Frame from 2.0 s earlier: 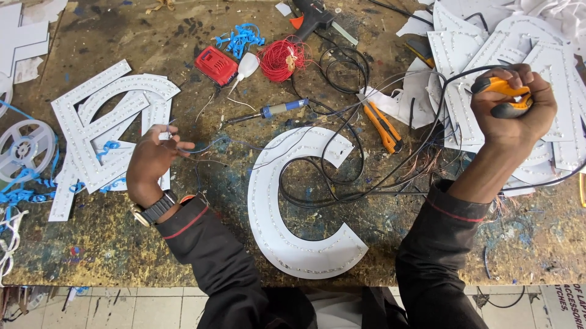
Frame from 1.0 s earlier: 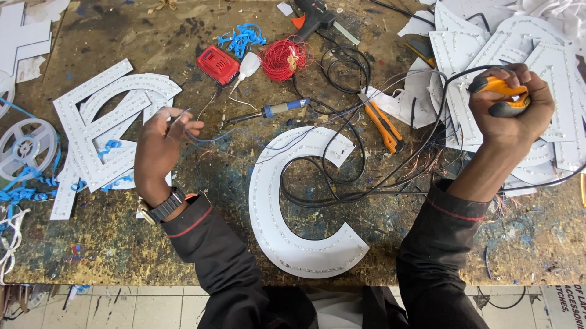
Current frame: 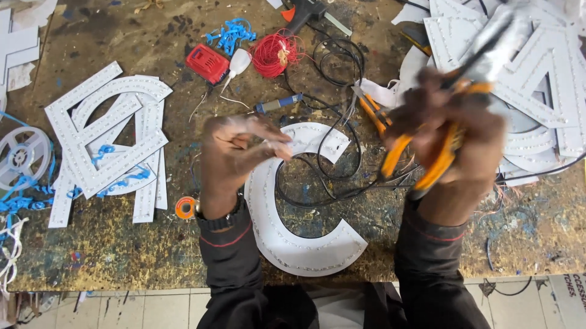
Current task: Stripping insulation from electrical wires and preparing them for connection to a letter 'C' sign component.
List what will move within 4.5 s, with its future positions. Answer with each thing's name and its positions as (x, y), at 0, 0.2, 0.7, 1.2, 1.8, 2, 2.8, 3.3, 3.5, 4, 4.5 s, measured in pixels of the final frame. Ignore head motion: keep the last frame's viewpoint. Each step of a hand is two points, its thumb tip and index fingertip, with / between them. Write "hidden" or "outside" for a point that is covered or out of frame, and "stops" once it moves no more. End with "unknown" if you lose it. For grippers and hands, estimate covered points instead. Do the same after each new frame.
orange-handled pliers: (462, 96) (384, 132) (369, 134) (366, 130) (365, 127) (365, 126) (494, 86) (459, 89) (470, 103) (434, 131) (444, 122)
black cable with exposed inner wires: (371, 174) (341, 152) (344, 147) (347, 137) (346, 133) (344, 129) (391, 90) (372, 97) (366, 103) (333, 120) (354, 106)
left hand: (288, 150)/(284, 147) (311, 164)/(308, 156) (321, 167)/(317, 157) (323, 160)/(326, 160) (321, 141)/(317, 151) (322, 142)/(321, 146) (233, 126)/(238, 134) (155, 146)/(179, 142) (61, 141)/(77, 138) (18, 178)/(21, 179) (23, 174)/(41, 175)
right hand: (428, 113)/(462, 56) (345, 160)/(343, 160) (326, 159)/(330, 165) (322, 149)/(325, 146) (320, 137)/(322, 133) (321, 132)/(326, 132) (476, 65)/(475, 72) (432, 68)/(433, 87) (460, 70)/(457, 81) (457, 84)/(448, 78) (479, 91)/(478, 91)

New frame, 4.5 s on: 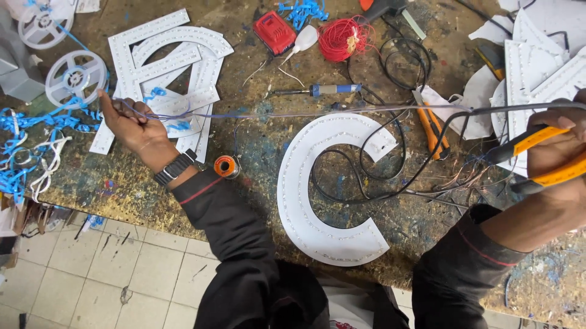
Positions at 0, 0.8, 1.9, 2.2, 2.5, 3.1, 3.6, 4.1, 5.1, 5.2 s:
orange-handled pliers: (551, 154) hidden (570, 133) (536, 133) (512, 140) (522, 145) (523, 142) (542, 138) (576, 114) (561, 101)
black cable with exposed inner wires: (469, 112) (499, 111) (473, 100) (451, 97) (440, 96) (448, 95) (449, 92) (459, 95) (489, 111) (479, 88)
white letter E: (156, 69) (156, 69) (156, 69) (164, 69) (156, 73) (160, 80) (163, 73) (172, 76) (221, 69) (221, 69)
curved white letter: (179, 34) (179, 34) (179, 34) (179, 34) (185, 35) (197, 34) (198, 24) (206, 26) (269, 11) (269, 11)
left hand: (101, 96)/(115, 101) (102, 132)/(117, 144) (181, 108)/(178, 92) (201, 107)/(191, 95) (173, 98)/(176, 94) (185, 140)/(184, 111) (188, 121)/(180, 101) (195, 127)/(196, 103) (426, 86)/(441, 106) (401, 64)/(424, 73)

